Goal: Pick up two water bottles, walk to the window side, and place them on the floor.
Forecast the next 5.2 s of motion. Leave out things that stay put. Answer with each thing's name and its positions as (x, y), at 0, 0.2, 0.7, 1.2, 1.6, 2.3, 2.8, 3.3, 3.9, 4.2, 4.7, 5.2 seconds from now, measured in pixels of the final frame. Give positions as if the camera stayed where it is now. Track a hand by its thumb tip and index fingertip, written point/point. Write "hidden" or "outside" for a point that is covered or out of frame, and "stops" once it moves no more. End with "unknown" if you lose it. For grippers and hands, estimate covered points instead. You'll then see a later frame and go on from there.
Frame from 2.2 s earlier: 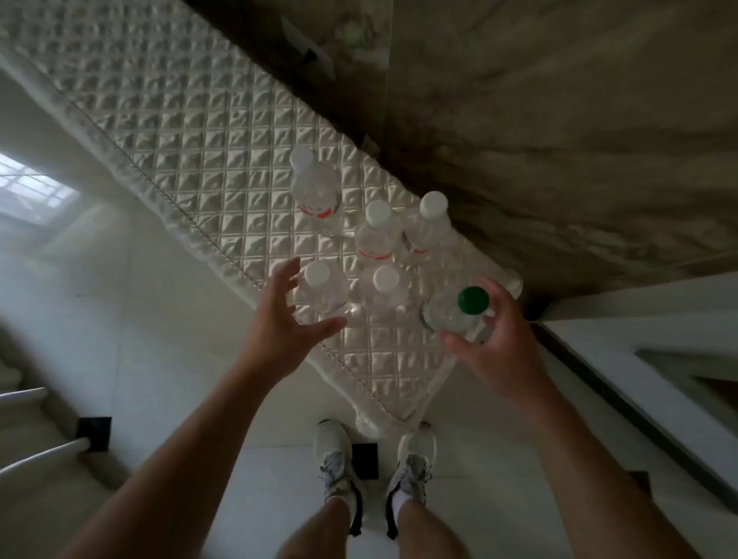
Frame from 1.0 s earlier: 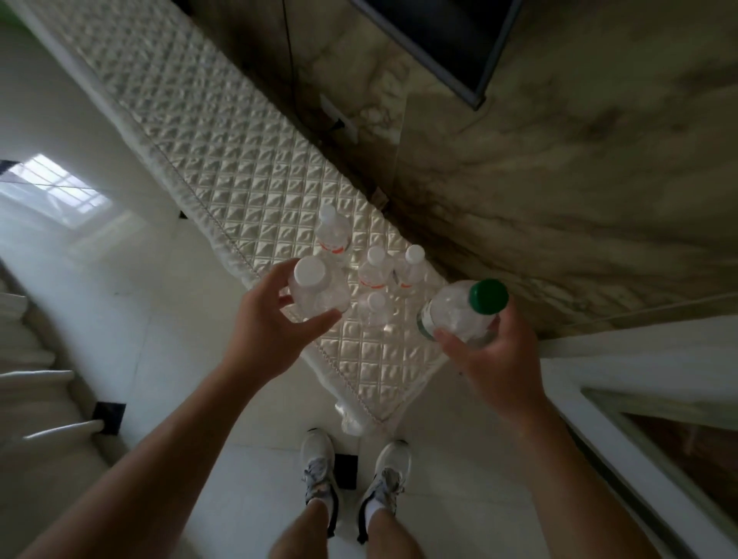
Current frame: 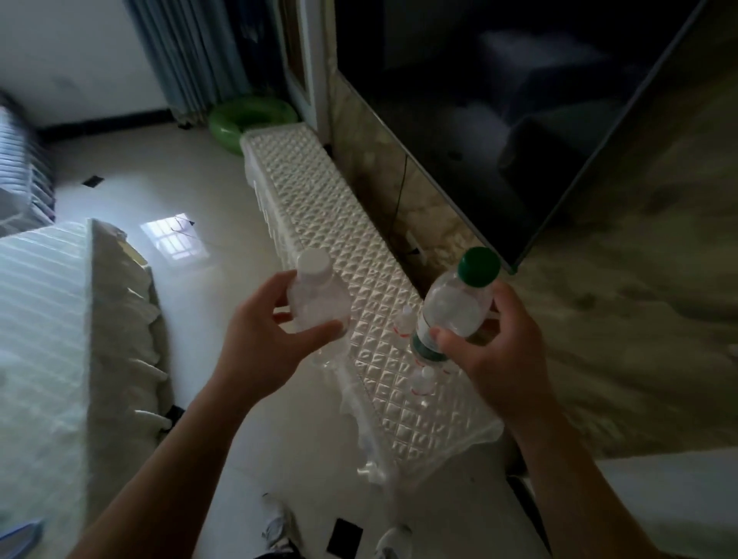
clear water bottle with white cap: (321, 304) (251, 300) (47, 249) (4, 189) (11, 117) outside outside outside outside outside outside outside
water bottle with green cap: (454, 305) (371, 287) (164, 226) (101, 160) (111, 98) (61, 42) (58, 18) outside outside outside outside outside
left hand: (345, 328)/(316, 279) (276, 320)/(247, 271) (65, 259)/(50, 222) (27, 195)/outside (31, 117)/(5, 103) (4, 55)/outside (9, 31)/outside outside outside outside outside outside
right hand: (432, 337)/(457, 284) (348, 316)/(376, 263) (152, 255)/(169, 200) (85, 179)/(113, 143) (102, 117)/(110, 85) (54, 52)/(64, 34) (50, 25)/(63, 12) outside outside outside outside outside

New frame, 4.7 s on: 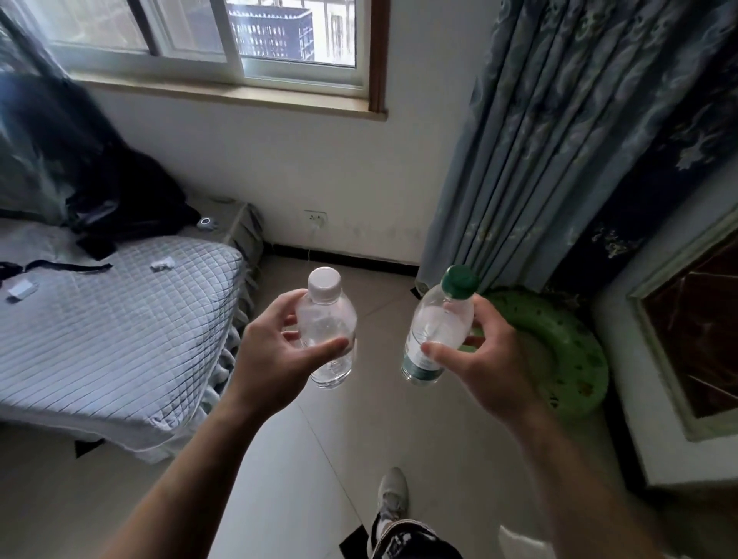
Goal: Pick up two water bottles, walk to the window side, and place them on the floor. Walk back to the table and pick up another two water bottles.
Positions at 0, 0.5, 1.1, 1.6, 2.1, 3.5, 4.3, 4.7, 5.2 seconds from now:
clear water bottle with white cap: (327, 327) (378, 183) (363, 121) (381, 122) (389, 159) (382, 268) stops
water bottle with green cap: (439, 326) (450, 198) (418, 141) (417, 142) (415, 177) (399, 275) stops
left hand: (349, 341)/(322, 293) (388, 204)/(362, 181) (372, 140)/(359, 129) (387, 139)/(378, 131) (392, 175)/(387, 165) (383, 278)/(383, 268) (384, 271)/(381, 257) (385, 241)/(380, 227) (382, 177)/(380, 171)
right hand: (425, 346)/(442, 302) (440, 211)/(448, 186) (410, 150)/(419, 135) (409, 148)/(417, 136) (408, 183)/(415, 171) (394, 279)/(400, 269) (395, 271)/(405, 260) (397, 245)/(405, 235) (409, 184)/(413, 178)

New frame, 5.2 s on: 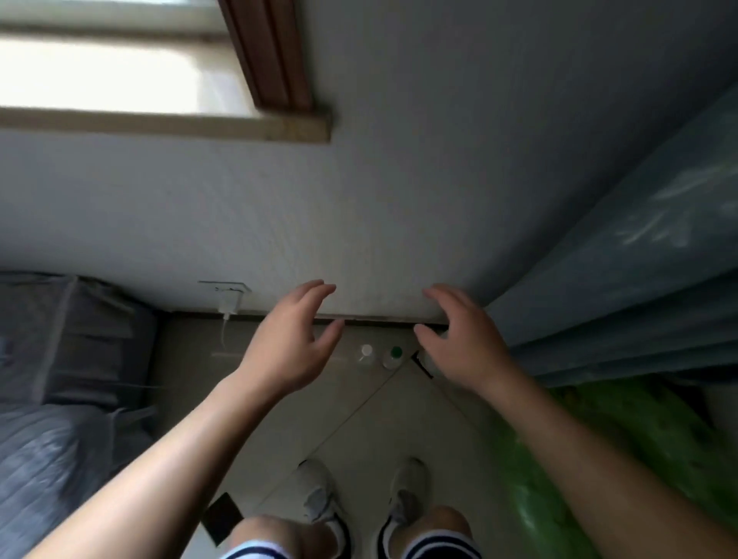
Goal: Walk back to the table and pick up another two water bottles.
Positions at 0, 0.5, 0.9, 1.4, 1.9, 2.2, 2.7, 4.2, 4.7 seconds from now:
left hand: (340, 317)/(332, 281) (299, 243)/(285, 203) (210, 190)/(212, 136) (215, 169)/(229, 94) (230, 303)/(309, 176) unknown
right hand: (418, 323)/(425, 289) (493, 246)/(488, 225) (678, 178)/(632, 129) outside unknown

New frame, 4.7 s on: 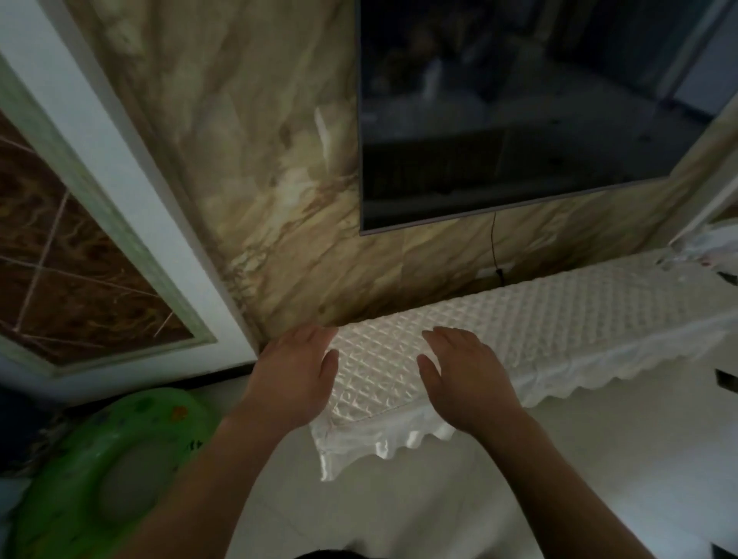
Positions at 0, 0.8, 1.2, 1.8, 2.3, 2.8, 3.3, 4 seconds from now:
left hand: (333, 348)/(333, 335) (575, 319)/(543, 308) (617, 279)/(586, 275) (691, 235)/(658, 229) outside/(737, 230) outside outside outside
right hand: (420, 353)/(423, 329) (645, 323)/(628, 307) (682, 281)/(665, 272) outside/(722, 227) outside outside outside outside

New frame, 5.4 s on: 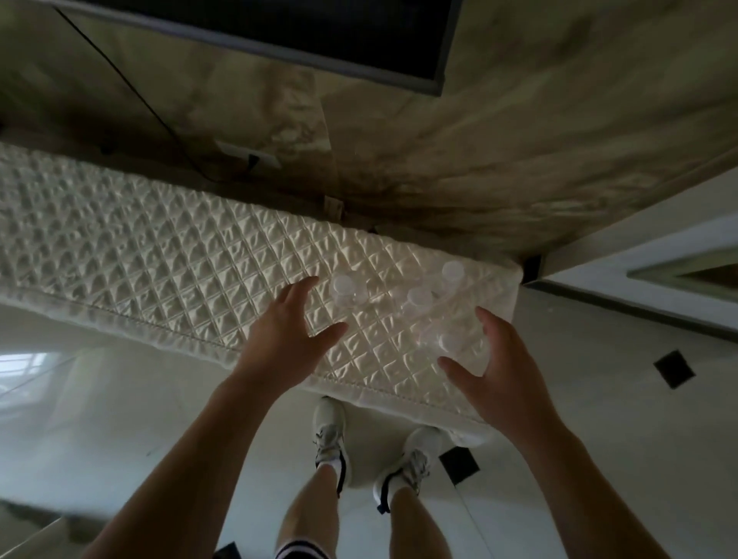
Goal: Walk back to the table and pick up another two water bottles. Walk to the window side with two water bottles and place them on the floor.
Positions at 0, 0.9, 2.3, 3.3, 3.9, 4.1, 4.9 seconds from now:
left hand: (346, 323)/(316, 272) (359, 310)/(342, 267) unknown
right hand: (439, 358)/(476, 303) (425, 355)/(450, 320) unknown

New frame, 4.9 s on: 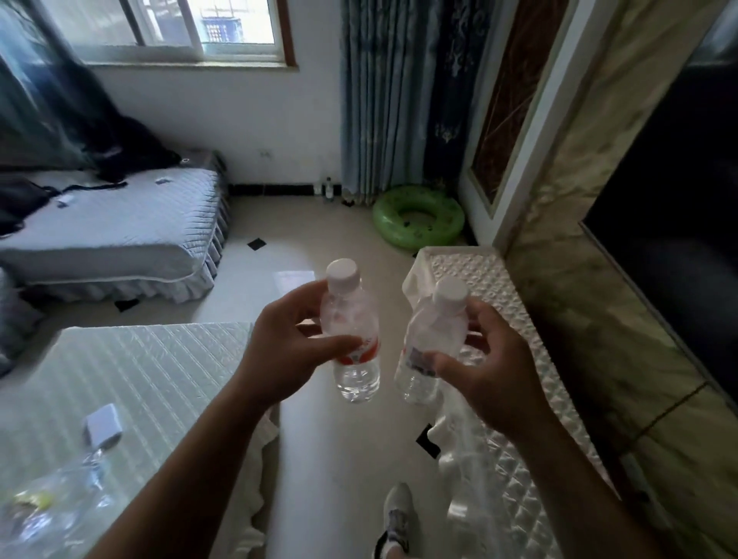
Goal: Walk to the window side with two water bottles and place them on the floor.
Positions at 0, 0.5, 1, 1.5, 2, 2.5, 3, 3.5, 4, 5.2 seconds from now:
white-capped water bottle with red label: (351, 331) (355, 215) (320, 160) (299, 113) (314, 84) (306, 71) (280, 56) (273, 49) (272, 43) (281, 107)
white-capped water bottle with red label: (434, 340) (420, 209) (369, 148) (338, 114) (346, 83) (333, 67) (302, 56) (293, 48) (289, 42) (294, 113)
left hand: (361, 343)/(347, 286) (367, 225)/(350, 189) (326, 164)/(314, 140) (303, 114)/(294, 99) (320, 84)/(308, 75) (311, 70)/(300, 62) (285, 57)/(275, 47) (277, 49)/(268, 42) (275, 43)/(267, 38) (283, 111)/(281, 103)
right hand: (420, 358)/(445, 298) (413, 221)/(422, 183) (366, 155)/(372, 131) (336, 113)/(344, 105) (346, 84)/(347, 77) (333, 69)/(332, 61) (302, 57)/(304, 51) (293, 48)/(294, 44) (289, 44)/(289, 38) (292, 116)/(294, 111)

